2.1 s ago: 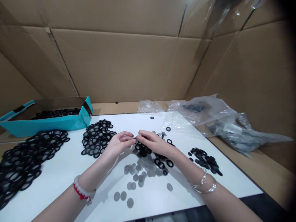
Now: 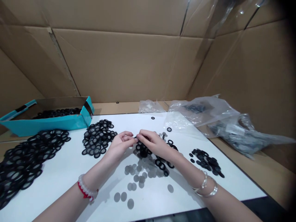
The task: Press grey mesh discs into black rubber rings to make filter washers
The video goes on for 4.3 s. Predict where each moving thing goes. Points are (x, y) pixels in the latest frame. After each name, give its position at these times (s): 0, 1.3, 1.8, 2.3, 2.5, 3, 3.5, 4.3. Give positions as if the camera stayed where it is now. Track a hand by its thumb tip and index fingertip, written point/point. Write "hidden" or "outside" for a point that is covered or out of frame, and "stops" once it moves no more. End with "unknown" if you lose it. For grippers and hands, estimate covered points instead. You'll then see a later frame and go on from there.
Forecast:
black rubber ring: (136, 138) (134, 136) (135, 137) (136, 136) (136, 136) (134, 138) (117, 141) hidden
grey mesh disc: (137, 136) (135, 134) (135, 137) (136, 136) (136, 136) (134, 138) (117, 141) hidden
left hand: (139, 139)/(133, 136) (137, 137)/(134, 136) (136, 137)/(132, 134) (137, 137)/(133, 134) (136, 137)/(134, 134) (137, 137)/(134, 135) (121, 139)/(120, 138) (142, 153)/(146, 150)
right hand: (137, 135)/(145, 142) (135, 141)/(139, 140) (137, 136)/(145, 141) (138, 135)/(146, 141) (139, 133)/(146, 139) (136, 142)/(140, 141) (143, 160)/(140, 153) (148, 150)/(147, 150)

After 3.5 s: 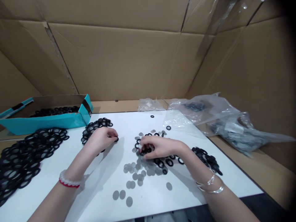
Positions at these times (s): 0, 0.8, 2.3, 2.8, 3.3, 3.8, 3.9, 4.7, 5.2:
black rubber ring: hidden (142, 145) (136, 138) stops
grey mesh disc: hidden (146, 143) (138, 136) (136, 135) (137, 134) (136, 137) (134, 136) hidden hidden
left hand: (120, 138)/(119, 137) (142, 152)/(145, 148) (139, 140)/(135, 138) (137, 137)/(133, 133) (137, 136)/(134, 132) (137, 136)/(134, 132) (136, 135)/(133, 131) (140, 140)/(135, 135) (138, 139)/(134, 134)
right hand: (142, 158)/(140, 152) (148, 149)/(147, 148) (138, 135)/(145, 141) (138, 134)/(145, 141) (139, 133)/(146, 139) (138, 136)/(146, 141) (137, 137)/(143, 142) (139, 135)/(144, 140) (139, 134)/(145, 140)

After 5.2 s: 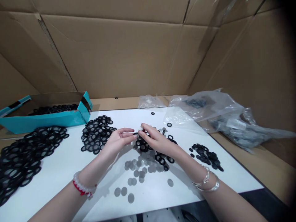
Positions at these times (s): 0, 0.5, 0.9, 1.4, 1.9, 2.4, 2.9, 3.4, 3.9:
left hand: (139, 136)/(135, 131) (139, 135)/(136, 131) (139, 136)/(135, 132) (138, 134)/(132, 131) (139, 135)/(134, 130) (137, 135)/(133, 131) (137, 136)/(134, 132) (138, 136)/(135, 133) (135, 131)/(133, 129)
right hand: (139, 132)/(146, 137) (138, 132)/(144, 139) (138, 132)/(146, 139) (138, 132)/(145, 139) (139, 131)/(147, 137) (139, 133)/(146, 139) (138, 136)/(144, 140) (136, 139)/(141, 137) (139, 132)/(146, 138)

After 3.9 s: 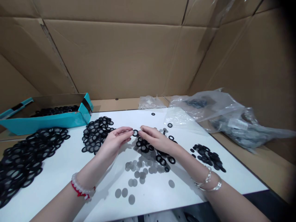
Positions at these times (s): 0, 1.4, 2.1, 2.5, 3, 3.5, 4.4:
black rubber ring: (135, 133) (136, 138) (115, 133) hidden hidden hidden hidden
black rubber ring: hidden hidden hidden (138, 140) (134, 129) (134, 133) (136, 133)
grey mesh disc: hidden hidden hidden (152, 151) (138, 127) (141, 133) (138, 133)
left hand: (135, 131)/(133, 130) (138, 137)/(137, 133) (116, 133)/(118, 129) (137, 141)/(137, 142) (135, 131)/(134, 129) (137, 132)/(135, 132) (138, 132)/(132, 136)
right hand: (139, 132)/(146, 138) (136, 144)/(139, 139) (154, 163)/(151, 165) (153, 153)/(154, 157) (134, 132)/(138, 130) (140, 139)/(145, 143) (138, 131)/(146, 138)

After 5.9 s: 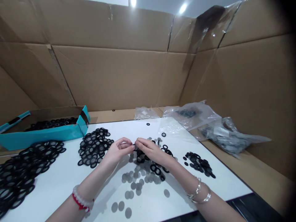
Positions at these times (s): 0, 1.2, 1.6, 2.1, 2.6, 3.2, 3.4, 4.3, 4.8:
left hand: (136, 146)/(132, 146) (137, 148)/(134, 146) (139, 150)/(135, 144) (138, 153)/(136, 147) (137, 148)/(135, 144) (137, 148)/(135, 143) (137, 147)/(135, 142) (133, 146)/(132, 143) (133, 145)/(130, 143)
right hand: (135, 142)/(142, 150) (136, 143)/(142, 150) (136, 143)/(142, 150) (136, 144)/(143, 151) (136, 142)/(142, 150) (136, 142)/(143, 148) (135, 143)/(141, 151) (137, 147)/(139, 154) (135, 147)/(135, 146)

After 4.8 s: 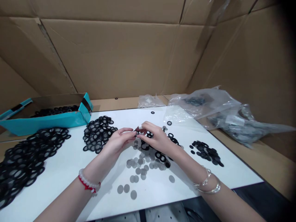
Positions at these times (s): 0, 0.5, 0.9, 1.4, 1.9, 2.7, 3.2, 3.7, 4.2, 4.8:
black rubber ring: (136, 133) (138, 134) (139, 132) (140, 135) (141, 137) (142, 131) (135, 132) (139, 133) (139, 131) (141, 134)
grey mesh disc: (137, 129) (139, 130) (138, 129) (205, 142) (187, 130) stops
grey mesh disc: (172, 179) (172, 179) (172, 179) (172, 179) (173, 178) (145, 127) (140, 129) (141, 130) stops
left hand: (137, 132)/(134, 130) (137, 131)/(135, 130) (138, 134)/(137, 130) (139, 135)/(139, 131) (143, 136)/(140, 133) (142, 133)/(141, 130) (138, 132)/(134, 129) (142, 135)/(138, 131) (141, 133)/(134, 134) (144, 135)/(140, 135)
right hand: (140, 134)/(139, 133) (139, 132)/(140, 134) (141, 134)/(142, 136) (211, 145)/(210, 149) (179, 195)/(179, 185) (143, 133)/(144, 131) (138, 129)/(144, 136) (142, 131)/(150, 137) (142, 130)/(148, 137) (143, 130)/(150, 136)

